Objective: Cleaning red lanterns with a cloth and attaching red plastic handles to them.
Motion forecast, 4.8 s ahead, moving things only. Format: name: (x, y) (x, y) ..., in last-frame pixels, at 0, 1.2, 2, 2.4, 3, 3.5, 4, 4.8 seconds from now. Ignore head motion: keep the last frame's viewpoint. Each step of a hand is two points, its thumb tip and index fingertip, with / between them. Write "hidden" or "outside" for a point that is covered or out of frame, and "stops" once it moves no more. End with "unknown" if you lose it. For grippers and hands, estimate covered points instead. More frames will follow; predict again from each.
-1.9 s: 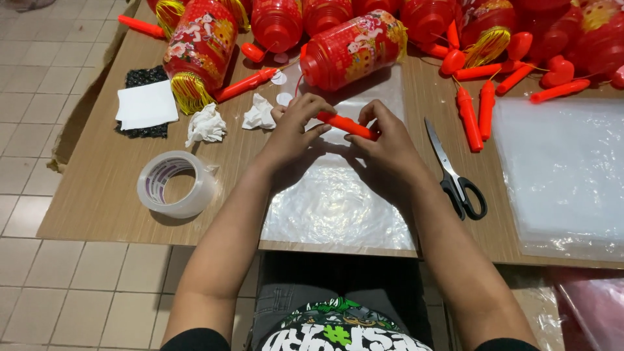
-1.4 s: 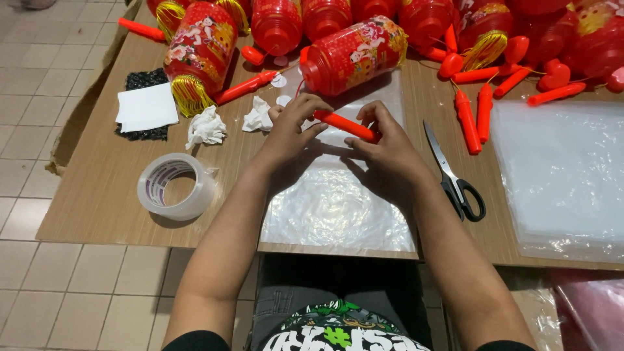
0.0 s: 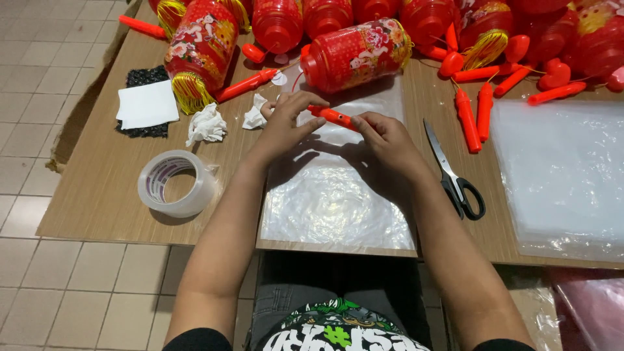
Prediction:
red lantern with gold tassel: (355, 56) (355, 56) (355, 56) (355, 56) (367, 74) (385, 76) stops
red plastic lantern handle: (339, 118) (339, 119) (344, 121) (373, 97) (393, 103) (349, 137) (348, 131) (349, 137)
crumpled white tissue: (254, 113) (254, 113) (254, 113) (263, 117) (271, 102) (352, 118) (356, 129) (345, 127)
left hand: (327, 120)/(326, 104) (323, 108)/(323, 100) (324, 110)/(324, 103) (267, 96)/(263, 91) (277, 107)/(272, 96) (351, 132)/(352, 115) (359, 136)/(360, 126) (348, 126)/(345, 121)
right hand: (351, 118)/(343, 127) (352, 122)/(348, 125) (353, 120)/(351, 133) (371, 106)/(380, 101) (409, 84)/(380, 84) (369, 104)/(332, 116) (377, 96)/(331, 106) (334, 149)/(345, 113)

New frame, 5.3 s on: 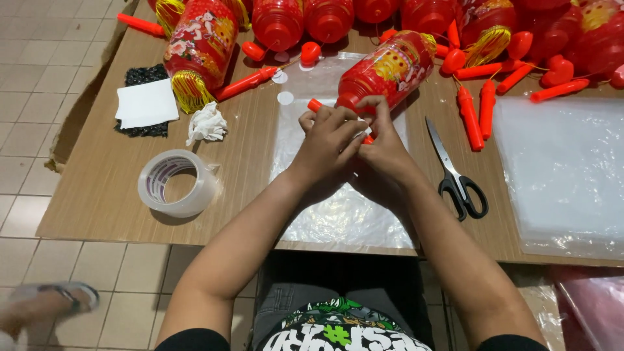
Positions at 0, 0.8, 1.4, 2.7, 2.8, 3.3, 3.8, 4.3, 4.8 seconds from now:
red plastic lantern handle: (341, 122) (345, 117) (346, 118) (347, 122) (345, 124) (341, 121) (341, 120) (423, 86) (404, 101)
crumpled white tissue: (363, 131) (310, 95) (313, 96) (316, 98) (315, 100) (317, 98) (310, 94) (297, 90) (303, 92)
left hand: (361, 135)/(364, 126) (307, 90)/(308, 85) (314, 92)/(316, 89) (313, 95)/(319, 100) (313, 94)/(318, 101) (308, 92)/(316, 105) (303, 91)/(315, 98) (298, 90)/(303, 91) (305, 94)/(307, 90)
right hand: (352, 144)/(361, 107) (340, 134)/(352, 112) (340, 131)/(350, 114) (342, 135)/(351, 117) (340, 136)/(349, 117) (340, 130)/(341, 120) (354, 117)/(340, 122) (406, 95)/(416, 92) (387, 108)/(402, 96)

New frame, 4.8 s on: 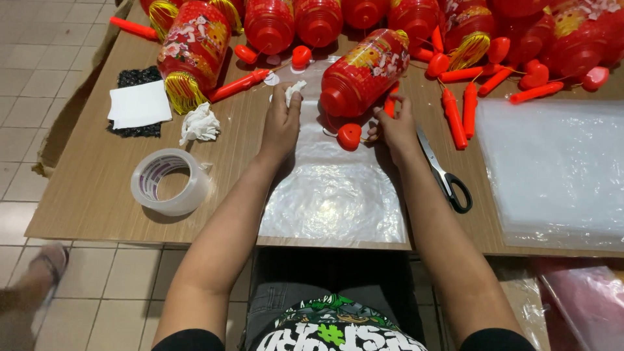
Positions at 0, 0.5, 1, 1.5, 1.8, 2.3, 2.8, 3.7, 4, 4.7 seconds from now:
red plastic lantern handle: (391, 102) (364, 113) (376, 109) (383, 102) (388, 96) (398, 85) stops
crumpled white tissue: (293, 92) (284, 85) (295, 87) (335, 109) (340, 111) (340, 106) (345, 111) (356, 109) (364, 107) (369, 93)
left hand: (295, 94)/(297, 91) (285, 87)/(290, 82) (298, 92)/(295, 85) (340, 121)/(337, 109) (341, 125)/(339, 113) (338, 121)/(339, 108) (343, 123)/(344, 111) (344, 123)/(354, 110) (353, 115)/(357, 111) (360, 104)/(363, 99)
right hand: (375, 109)/(389, 98) (353, 125)/(354, 113) (366, 120)/(367, 108) (347, 103)/(377, 73) (352, 102)/(383, 85) (353, 110)/(384, 84) (348, 115)/(383, 79) (348, 130)/(377, 81) stops

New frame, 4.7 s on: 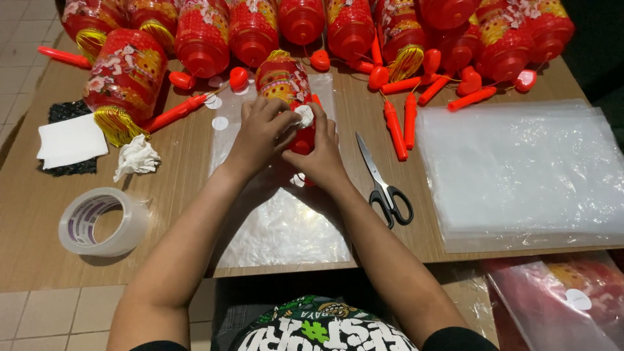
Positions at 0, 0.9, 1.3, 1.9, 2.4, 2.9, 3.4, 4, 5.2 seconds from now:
red lantern with gold tassel: (287, 103) (280, 112) (287, 142) (291, 172) (281, 182) (277, 185) (284, 185) (288, 176) (276, 165)
crumpled white tissue: (303, 116) (285, 108) (279, 88) (294, 130) (279, 123) (264, 123) (278, 130) (296, 148) (295, 145)
left hand: (295, 127)/(297, 122) (278, 118)/(277, 111) (278, 99)/(276, 95) (292, 140)/(289, 135) (279, 126)/(274, 124) (260, 130)/(256, 128) (278, 137)/(276, 134) (302, 152)/(299, 149) (286, 147)/(285, 145)
right hand: (283, 157)/(310, 103) (278, 164)/(303, 112) (294, 195)/(313, 136) (297, 222)/(315, 160) (279, 238)/(311, 168) (278, 241)/(309, 170) (275, 239)/(311, 164) (277, 219)/(311, 150) (278, 218)/(302, 152)

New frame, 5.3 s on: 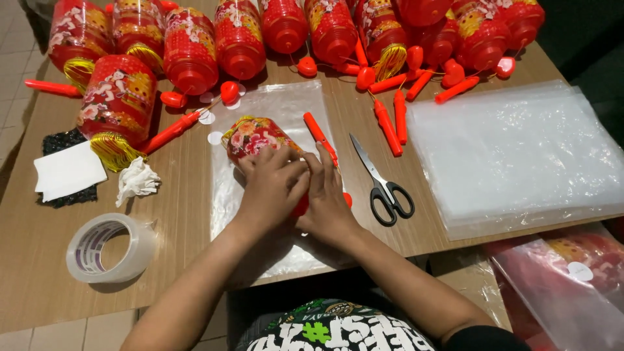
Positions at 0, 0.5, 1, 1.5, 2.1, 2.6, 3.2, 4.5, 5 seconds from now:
red lantern with gold tassel: (265, 161) (282, 168) (278, 156) (270, 128) (276, 136) (280, 141) (273, 140) (275, 132) (278, 140)
crumpled white tissue: (297, 163) (255, 115) (284, 127) (301, 126) (258, 90) (269, 99) (248, 92) (304, 121) (266, 100)
left hand: (304, 171)/(302, 171) (253, 120)/(251, 121) (279, 132)/(277, 132) (298, 129)/(298, 128) (258, 97)/(257, 97) (266, 104)/(264, 103) (248, 96)/(246, 98) (303, 127)/(302, 127) (264, 103)/(263, 104)
right hand: (289, 220)/(301, 155) (286, 218)/(316, 148) (284, 205)/(306, 137) (292, 182)/(299, 115) (284, 184)/(302, 122) (289, 188)/(301, 124) (282, 189)/(301, 128) (298, 185)/(309, 125) (288, 186)/(303, 122)

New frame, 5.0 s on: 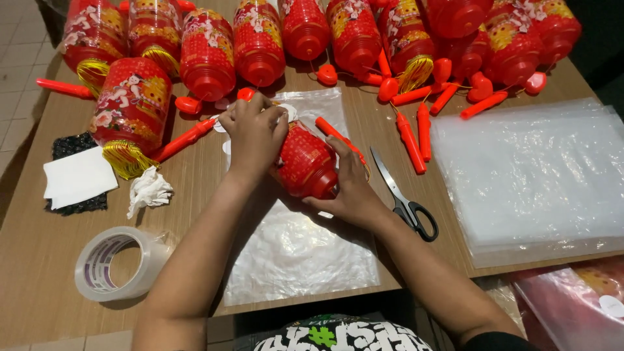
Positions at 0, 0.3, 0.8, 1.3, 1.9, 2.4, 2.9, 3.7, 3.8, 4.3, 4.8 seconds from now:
red lantern with gold tassel: (299, 158) (300, 157) (291, 147) (292, 144) (295, 154) (291, 155) (295, 167) (319, 175) (320, 169) (320, 151) (297, 169)
crumpled white tissue: (288, 113) (286, 113) (327, 141) (328, 140) (273, 105) (264, 102) (270, 112) (316, 117) (310, 113) (337, 127) (277, 123)
left hand: (285, 116)/(283, 117) (283, 116)/(282, 116) (324, 147)/(322, 145) (324, 143)/(321, 143) (268, 109)/(265, 110) (258, 102)/(255, 105) (272, 110)/(269, 111) (307, 118)/(306, 118) (303, 114)/(301, 114) (328, 146)/(333, 136) (276, 126)/(280, 125)
right hand: (307, 206)/(327, 140) (305, 202)/(332, 135) (313, 199)/(334, 138) (315, 197)/(335, 135) (309, 201)/(329, 138) (308, 204)/(326, 140) (319, 178)/(325, 145) (316, 191)/(336, 139) (318, 191)/(344, 132) (317, 204)/(348, 135) (309, 208)/(326, 148)

